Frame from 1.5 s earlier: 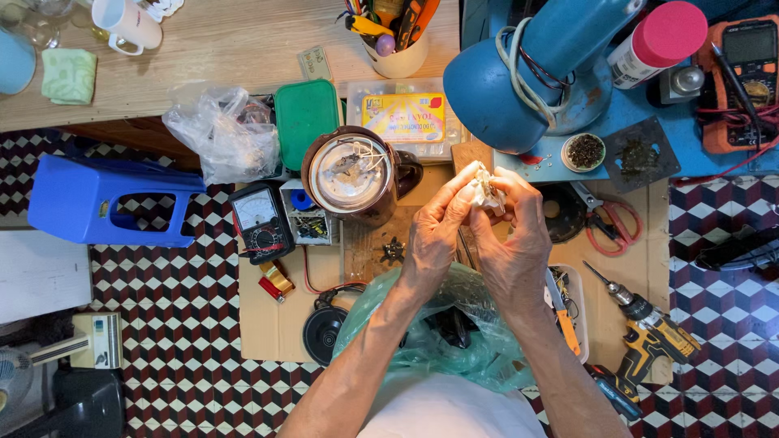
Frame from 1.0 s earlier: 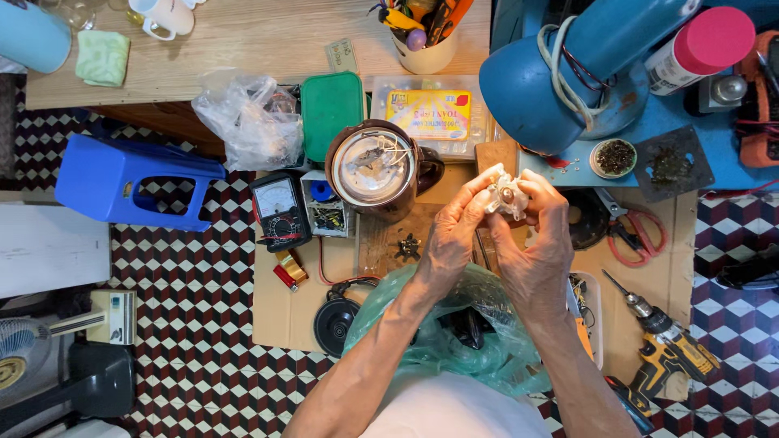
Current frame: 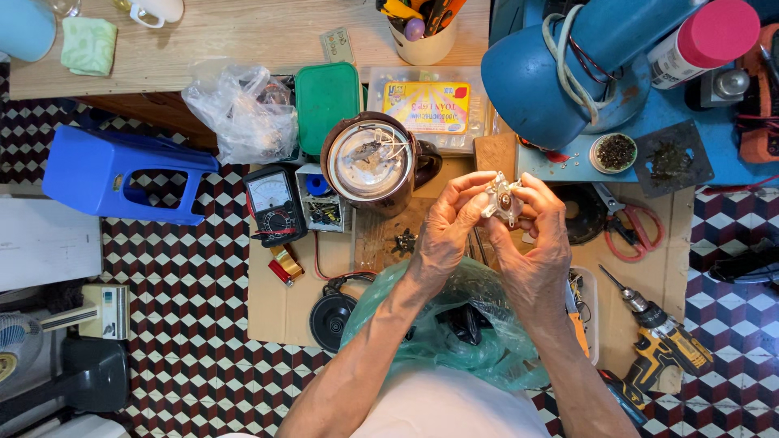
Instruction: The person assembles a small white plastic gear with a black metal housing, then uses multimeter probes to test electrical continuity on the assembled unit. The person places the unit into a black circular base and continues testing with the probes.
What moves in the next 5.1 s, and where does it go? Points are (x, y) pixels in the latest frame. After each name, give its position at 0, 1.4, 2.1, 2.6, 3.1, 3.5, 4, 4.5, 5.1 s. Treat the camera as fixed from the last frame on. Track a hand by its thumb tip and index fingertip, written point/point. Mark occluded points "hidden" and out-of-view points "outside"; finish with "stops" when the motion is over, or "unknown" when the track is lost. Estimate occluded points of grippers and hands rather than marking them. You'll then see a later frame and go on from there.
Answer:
white plastic kettle coupler: (503, 202) (501, 214) (441, 344) (431, 346) (439, 345) (446, 345) (481, 388) (457, 386) (475, 384)
black and metal kettle coupler: hidden hidden hidden hidden hidden (412, 332) (427, 334) (436, 337) (457, 334)
green plastic bag of parts: (446, 324) (446, 324) (450, 313) (455, 306) (448, 318) (427, 356) stops
left hand: (483, 199)/(492, 177) (484, 212)/(492, 192) (373, 332)/(377, 327) (401, 315)/(401, 315) (404, 315)/(403, 315) (405, 343)/(400, 333) (415, 338)/(412, 329) (411, 336)/(420, 323) (414, 338)/(423, 321)
right hand: (486, 222)/(516, 190) (486, 230)/(513, 200) (436, 352)/(445, 332) (432, 359)/(441, 337) (441, 356)/(450, 333) (446, 344)/(456, 321) (486, 356)/(473, 358) (447, 350)/(443, 343) (472, 347)/(461, 351)

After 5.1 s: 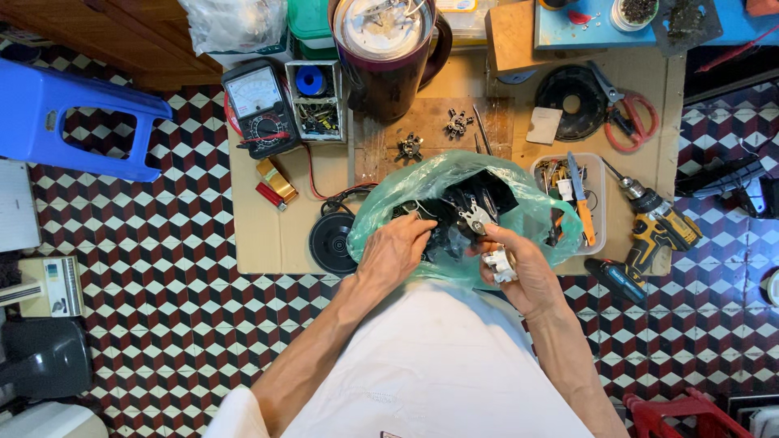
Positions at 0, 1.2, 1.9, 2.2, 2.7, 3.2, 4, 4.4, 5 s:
white plastic kettle coupler: (498, 264) (497, 250) (501, 247) (500, 246) (499, 246) (499, 247) (502, 244) (501, 240) (564, 154)
black and metal kettle coupler: (475, 219) (475, 201) (477, 197) (475, 197) (474, 198) (473, 199) (479, 202) (480, 198) (517, 95)
left hand: (428, 236)/(435, 219) (481, 218)/(463, 158) (480, 231)/(459, 164) (479, 231)/(458, 166) (479, 233)/(459, 166) (474, 233)/(458, 168) (474, 236)/(457, 168) (475, 232)/(457, 162) (485, 89)/(504, 104)
right hand: (492, 227)/(479, 237) (502, 209)/(487, 199) (511, 206)/(491, 203) (510, 206)/(490, 204) (509, 206)/(489, 208) (508, 207)/(488, 203) (505, 207)/(496, 205) (507, 205)/(496, 203) (578, 101)/(564, 98)

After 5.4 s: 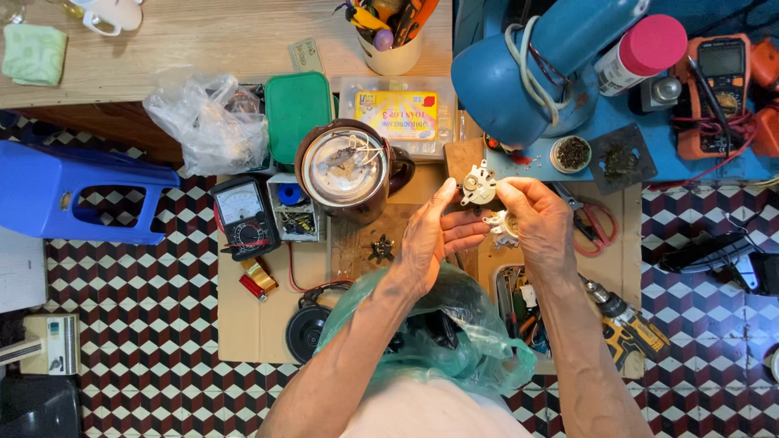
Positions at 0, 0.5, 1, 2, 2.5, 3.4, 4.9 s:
white plastic kettle coupler: (503, 226) (508, 210) (504, 206) (497, 213) (499, 215) (497, 216) (492, 221)
black and metal kettle coupler: (478, 185) (486, 172) (485, 170) (479, 173) (482, 177) (480, 175) (471, 184)
left hand: (445, 186)/(470, 193) (467, 174)/(480, 169) (491, 190)/(476, 161) (489, 189)/(474, 161) (493, 194)/(475, 164) (492, 194)/(474, 164) (472, 198)/(459, 160)
right hand: (506, 187)/(496, 185) (509, 172)/(500, 170) (506, 171)/(495, 166) (499, 177)/(487, 175) (500, 178)/(486, 174) (497, 179)/(483, 176) (490, 186)/(489, 179)

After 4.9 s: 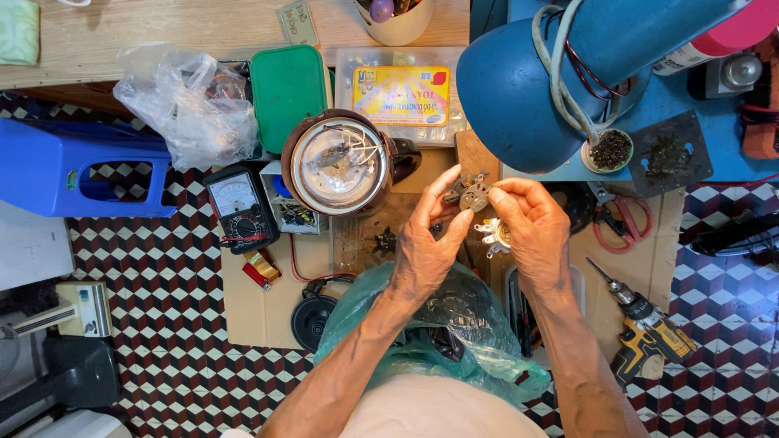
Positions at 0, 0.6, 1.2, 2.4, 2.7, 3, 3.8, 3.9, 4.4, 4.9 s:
white plastic kettle coupler: (495, 236) (499, 240) (496, 240) (498, 247) (510, 245) (513, 244) (533, 238) (519, 243) (513, 246) (511, 243)
black and metal kettle coupler: (472, 193) (475, 203) (475, 203) (503, 190) (509, 187) (511, 185) (503, 184) (498, 182) stops
left hand: (472, 214)/(459, 168) (479, 224)/(471, 178) (475, 226)/(459, 189) (484, 195)/(486, 166) (477, 185)/(488, 164) (483, 187)/(489, 157) (502, 209)/(486, 159) (500, 207)/(483, 157) (491, 205)/(477, 166) (486, 203)/(477, 167)
right hand: (496, 196)/(495, 185) (499, 200)/(495, 192) (498, 208)/(503, 196) (501, 210)/(515, 184) (517, 201)/(518, 174) (520, 199)/(510, 175) (533, 191)/(510, 203) (529, 199)/(509, 198) (504, 214)/(511, 177) (498, 212)/(506, 170)

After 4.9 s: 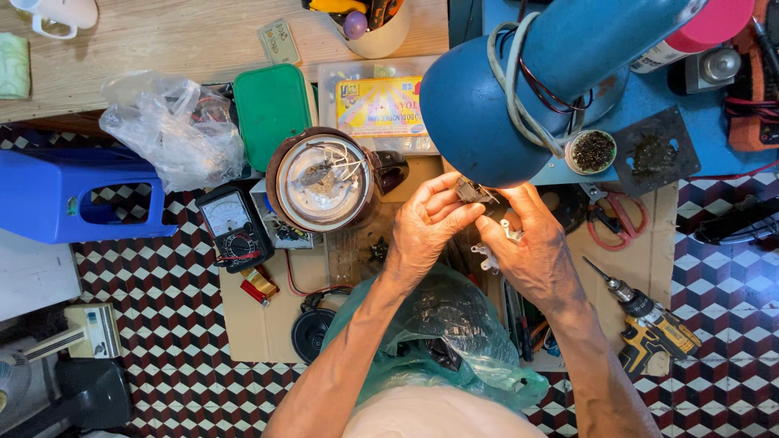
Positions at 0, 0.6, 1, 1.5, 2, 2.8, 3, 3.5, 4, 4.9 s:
white plastic kettle coupler: (494, 249) (494, 251) (493, 251) (493, 252) (486, 251) (480, 253) (479, 253) (466, 262) stops
black and metal kettle coupler: (475, 191) (474, 195) (473, 194) (474, 196) (466, 205) (455, 212) (453, 213) stops
left hand: (470, 210)/(461, 174) (468, 213)/(462, 178) (467, 213)/(460, 180) (469, 212)/(464, 181) (442, 220)/(461, 191) (460, 227)/(452, 192) (458, 227)/(452, 193) (450, 228)/(446, 193) stops
right hand: (480, 220)/(486, 177) (479, 222)/(485, 183) (478, 220)/(484, 180) (481, 222)/(484, 183) (479, 210)/(483, 188) (469, 224)/(483, 204) (467, 227)/(478, 206) (463, 227)/(469, 206) (457, 229)/(461, 209) (458, 228)/(462, 209)

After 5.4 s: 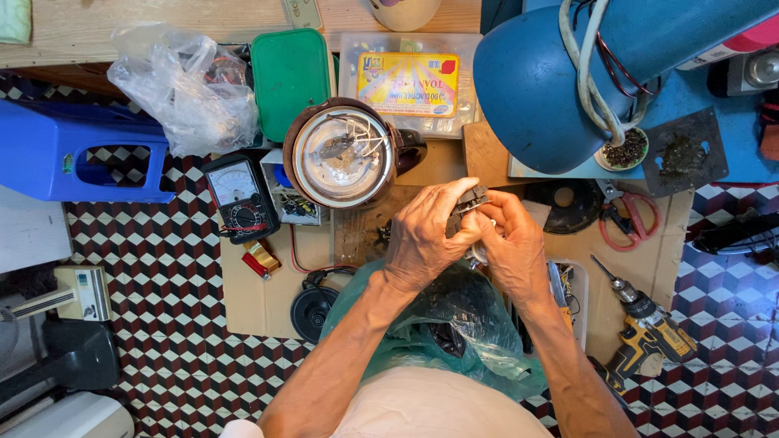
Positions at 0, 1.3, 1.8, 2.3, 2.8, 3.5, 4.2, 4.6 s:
white plastic kettle coupler: (478, 253) (496, 250) (498, 252) (498, 251) (499, 250) (493, 252) (480, 240) (485, 241)
black and metal kettle coupler: (471, 200) (474, 209) (475, 211) (475, 211) (480, 209) (480, 215) (467, 201) (470, 200)
left hand: (477, 215)/(470, 179) (465, 216)/(468, 192) (465, 217)/(471, 193) (466, 218)/(472, 195) (470, 231)/(474, 195) (473, 232)/(474, 199) (464, 213)/(458, 181) (469, 209)/(461, 183)
right hand: (475, 215)/(478, 196) (487, 210)/(484, 197) (489, 213)/(484, 200) (487, 215)/(486, 200) (486, 225)/(494, 195) (490, 226)/(494, 197) (480, 210)/(478, 184) (481, 207)/(476, 189)

